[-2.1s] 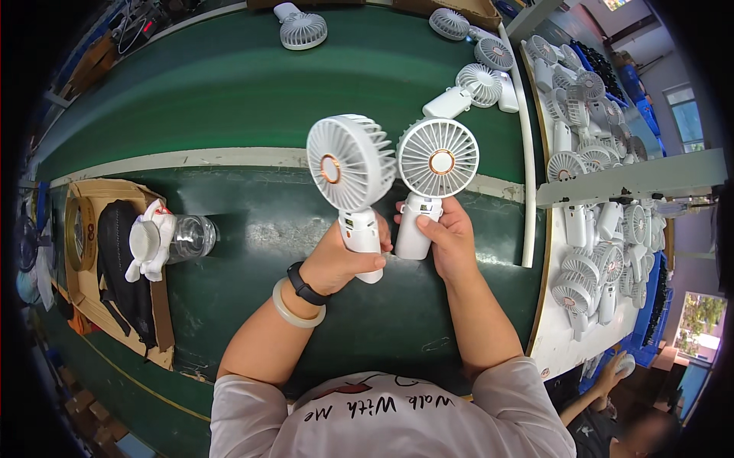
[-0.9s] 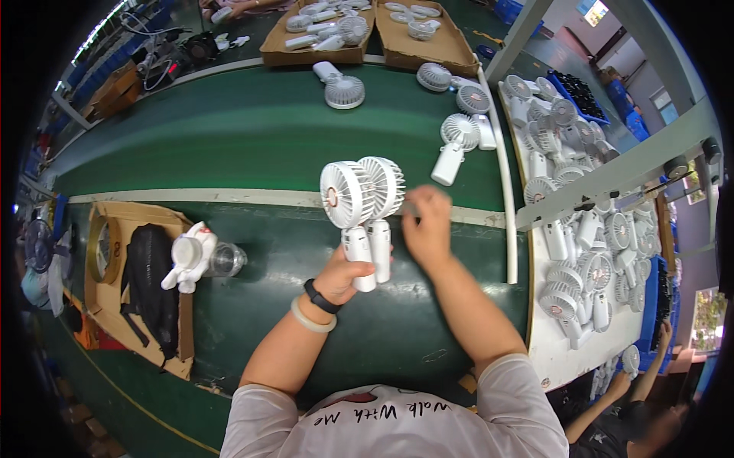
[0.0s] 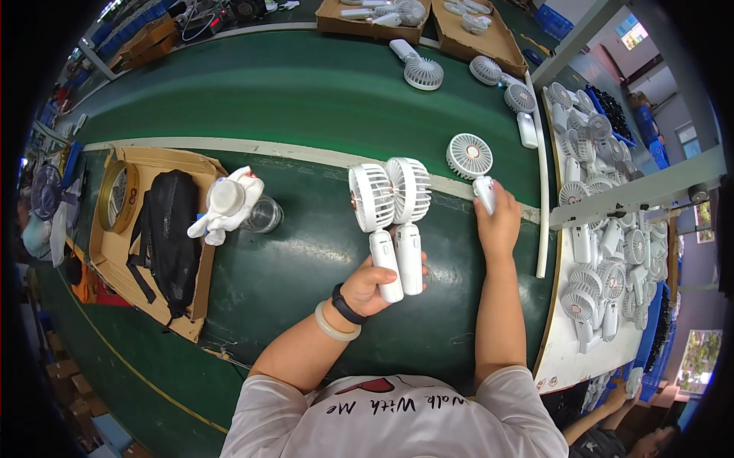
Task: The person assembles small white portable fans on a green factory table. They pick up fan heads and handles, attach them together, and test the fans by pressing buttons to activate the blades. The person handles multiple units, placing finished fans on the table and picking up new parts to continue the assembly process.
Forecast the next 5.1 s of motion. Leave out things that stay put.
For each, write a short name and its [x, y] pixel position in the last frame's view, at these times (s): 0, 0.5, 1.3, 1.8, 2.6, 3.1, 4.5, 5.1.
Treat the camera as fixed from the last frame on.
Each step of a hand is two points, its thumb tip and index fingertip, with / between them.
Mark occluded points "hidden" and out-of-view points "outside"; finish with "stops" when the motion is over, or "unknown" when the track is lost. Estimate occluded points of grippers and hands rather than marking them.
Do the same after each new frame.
white handheld fan: [378, 229] [357, 229] [363, 234] [366, 235] [425, 216] [422, 218] hidden hidden
white handheld fan: [408, 223] [389, 218] [395, 224] [398, 226] [453, 221] [450, 220] hidden hidden
white handheld fan: [476, 171] [457, 196] [452, 206] [455, 208] [482, 232] [479, 226] [637, 305] hidden
left hand: [394, 278]/[410, 232] [375, 276]/[392, 227] [380, 282]/[397, 232] [389, 284]/[398, 236] [418, 287]/[394, 230] [426, 292]/[414, 236] [413, 290]/[422, 270] [414, 292]/[422, 275]
right hand: [480, 198]/[497, 180] [482, 224]/[446, 215] [450, 227]/[441, 212] [446, 232]/[443, 213] [500, 255]/[436, 223] [501, 241]/[437, 221] [639, 302]/[632, 302] [478, 147]/[496, 122]

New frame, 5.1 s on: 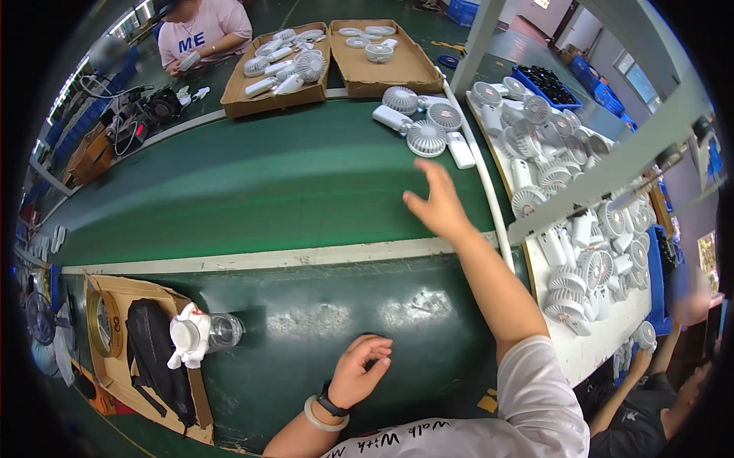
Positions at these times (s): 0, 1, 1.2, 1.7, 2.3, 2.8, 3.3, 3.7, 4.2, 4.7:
white handheld fan: [414, 131] [317, 206] [431, 201] stops
white handheld fan: [408, 101] [408, 101] [408, 101] [408, 101] [377, 109] [374, 128] [429, 211] [389, 283] [384, 291] [388, 293]
left hand: [387, 360]/[389, 343] [384, 365]/[388, 347] [383, 365]/[386, 349] [380, 364]/[384, 348] [378, 362]/[383, 349] [376, 361]/[380, 347] [380, 348]/[380, 335] [367, 337]/[366, 311] [368, 346]/[357, 325] [373, 356]/[356, 340]
right hand: [410, 194]/[420, 161] [343, 217]/[325, 189] [363, 179]/[355, 154] [371, 161]/[372, 137] [369, 119]/[367, 104] [390, 144]/[399, 128] [426, 243]/[418, 224] [379, 324]/[370, 292] [372, 324]/[370, 290] [383, 326]/[371, 295]

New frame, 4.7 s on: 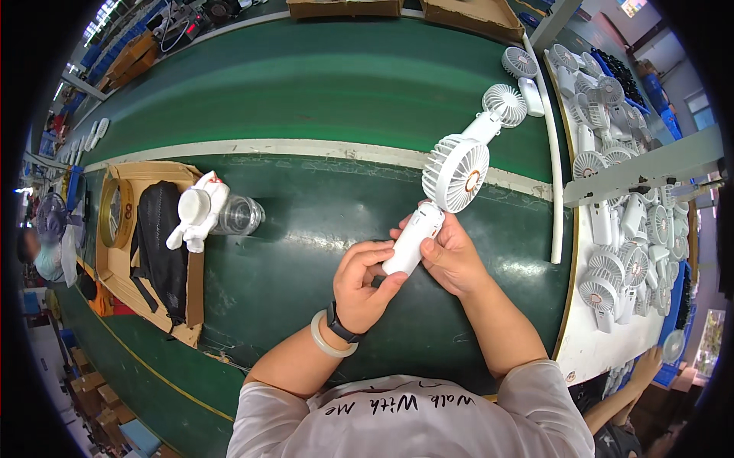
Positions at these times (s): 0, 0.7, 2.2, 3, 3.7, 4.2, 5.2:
white handheld fan: [439, 204] [439, 201] [429, 203] [419, 196] [434, 201] [424, 204] [477, 179]
left hand: [403, 274]/[391, 250] [402, 270]/[396, 250] [394, 264]/[397, 246] [401, 264]/[404, 230] [401, 270]/[395, 246] [396, 268]/[395, 261] [433, 310]/[430, 299]
right hand: [427, 239]/[419, 205] [430, 239]/[425, 199] [431, 236]/[419, 204] [415, 248]/[412, 198] [417, 248]/[412, 203] [411, 250]/[409, 217] [470, 193]/[462, 178]

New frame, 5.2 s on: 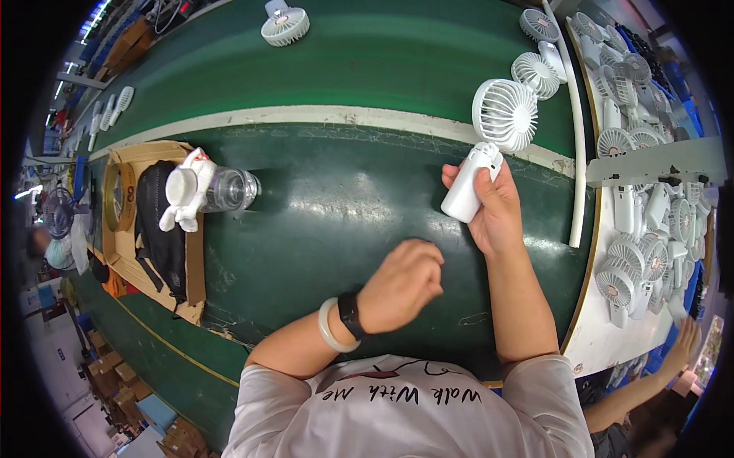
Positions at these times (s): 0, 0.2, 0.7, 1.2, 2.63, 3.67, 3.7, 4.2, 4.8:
white handheld fan: [491, 149] [496, 149] [464, 156] [431, 180] [429, 182] [432, 181] [432, 181] [416, 197] [410, 193]
left hand: [439, 290]/[435, 278] [422, 337]/[448, 299] [428, 192]/[440, 191] [412, 232]/[439, 215] [430, 253]/[408, 188] [436, 256]/[411, 187] [437, 256]/[412, 187] [435, 241]/[419, 196] [433, 234]/[416, 191]
right hand: [483, 164]/[476, 146] [488, 163]/[479, 147] [458, 189]/[445, 158] [438, 212]/[416, 179] [425, 209]/[420, 184] [431, 207]/[423, 185] [433, 207]/[424, 185] [430, 220]/[429, 193] [515, 111]/[536, 93]

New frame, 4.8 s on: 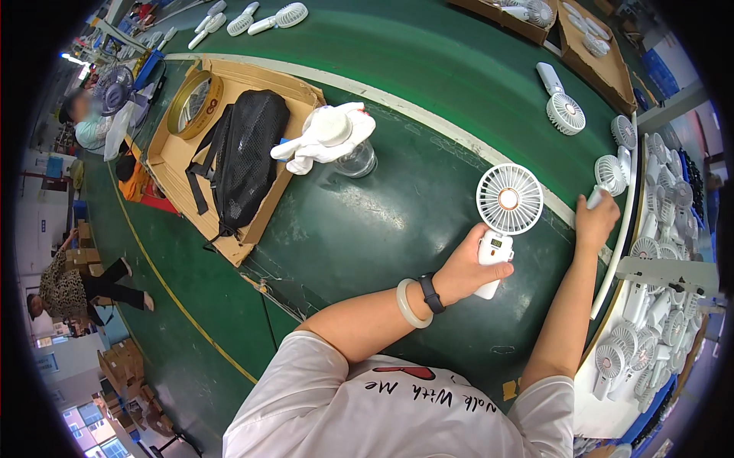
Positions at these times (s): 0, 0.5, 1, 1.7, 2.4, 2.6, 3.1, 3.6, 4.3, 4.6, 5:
white handheld fan: [606, 183] [565, 218] [547, 221] [560, 222] [550, 227] [551, 230] [536, 226] [522, 237] [592, 284] [631, 373] [608, 439]
white handheld fan: [502, 229] [497, 226] [492, 223] [478, 222] [478, 216] [484, 217] [473, 217] [483, 225] [569, 287] [614, 384] [590, 444]
left hand: [511, 268]/[504, 229] [507, 251]/[503, 224] [502, 248]/[501, 221] [483, 240]/[489, 227] [492, 261]/[492, 228] [498, 272]/[495, 234] [490, 272]/[496, 230] [482, 272]/[503, 240] [493, 313]/[515, 267] [492, 290]/[509, 269] [495, 266]/[508, 247]
right hand: [584, 197]/[604, 189] [555, 259]/[556, 221] [534, 251]/[559, 230] [576, 248]/[547, 229] [538, 245]/[536, 226] [537, 247]/[537, 227] [518, 244]/[527, 225] [518, 241]/[511, 236] [553, 304]/[571, 270] [606, 402]/[622, 354] [581, 457]/[606, 429]

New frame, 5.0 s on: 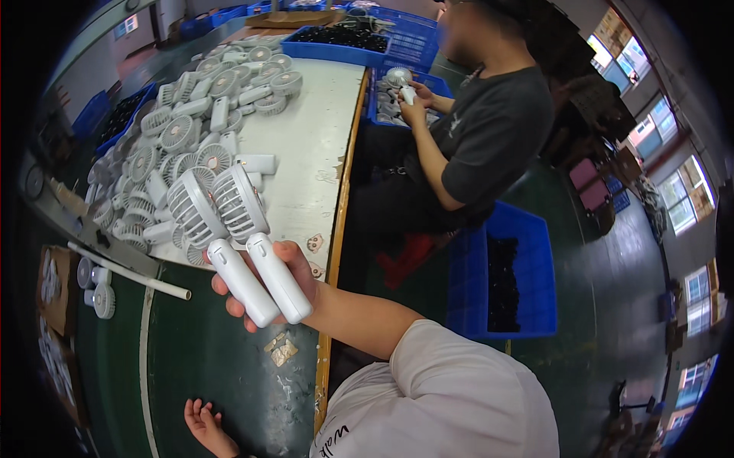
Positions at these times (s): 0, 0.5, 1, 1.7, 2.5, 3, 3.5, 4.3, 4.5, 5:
white handheld fan: [218, 245] [231, 233] [219, 228] [243, 221] [219, 221] [215, 214] [271, 121] hidden hidden hidden
white handheld fan: [259, 240] [272, 234] [257, 231] [289, 228] [254, 223] [242, 214] [265, 143] hidden hidden hidden
white handheld fan: [101, 300] [101, 300] [101, 300] [101, 300] [101, 300] [101, 300] [101, 300] [101, 300] [118, 275] [178, 398]
left hand: [205, 407]/[191, 397] [226, 414]/[202, 399] [230, 415]/[203, 400] [228, 415]/[202, 399] [236, 423]/[206, 404] [240, 424]/[210, 405] [240, 421]/[211, 403] [243, 414]/[212, 399] [245, 412]/[214, 396] [215, 423]/[179, 424]
right hand: [280, 241]/[216, 255] [288, 234]/[228, 239] [259, 232]/[216, 234] [304, 239]/[241, 238] [275, 223]/[211, 223] [253, 201]/[209, 213] [262, 130]/[269, 136] [127, 326]/[109, 312] [125, 294]/[112, 264] [171, 385]/[148, 397]

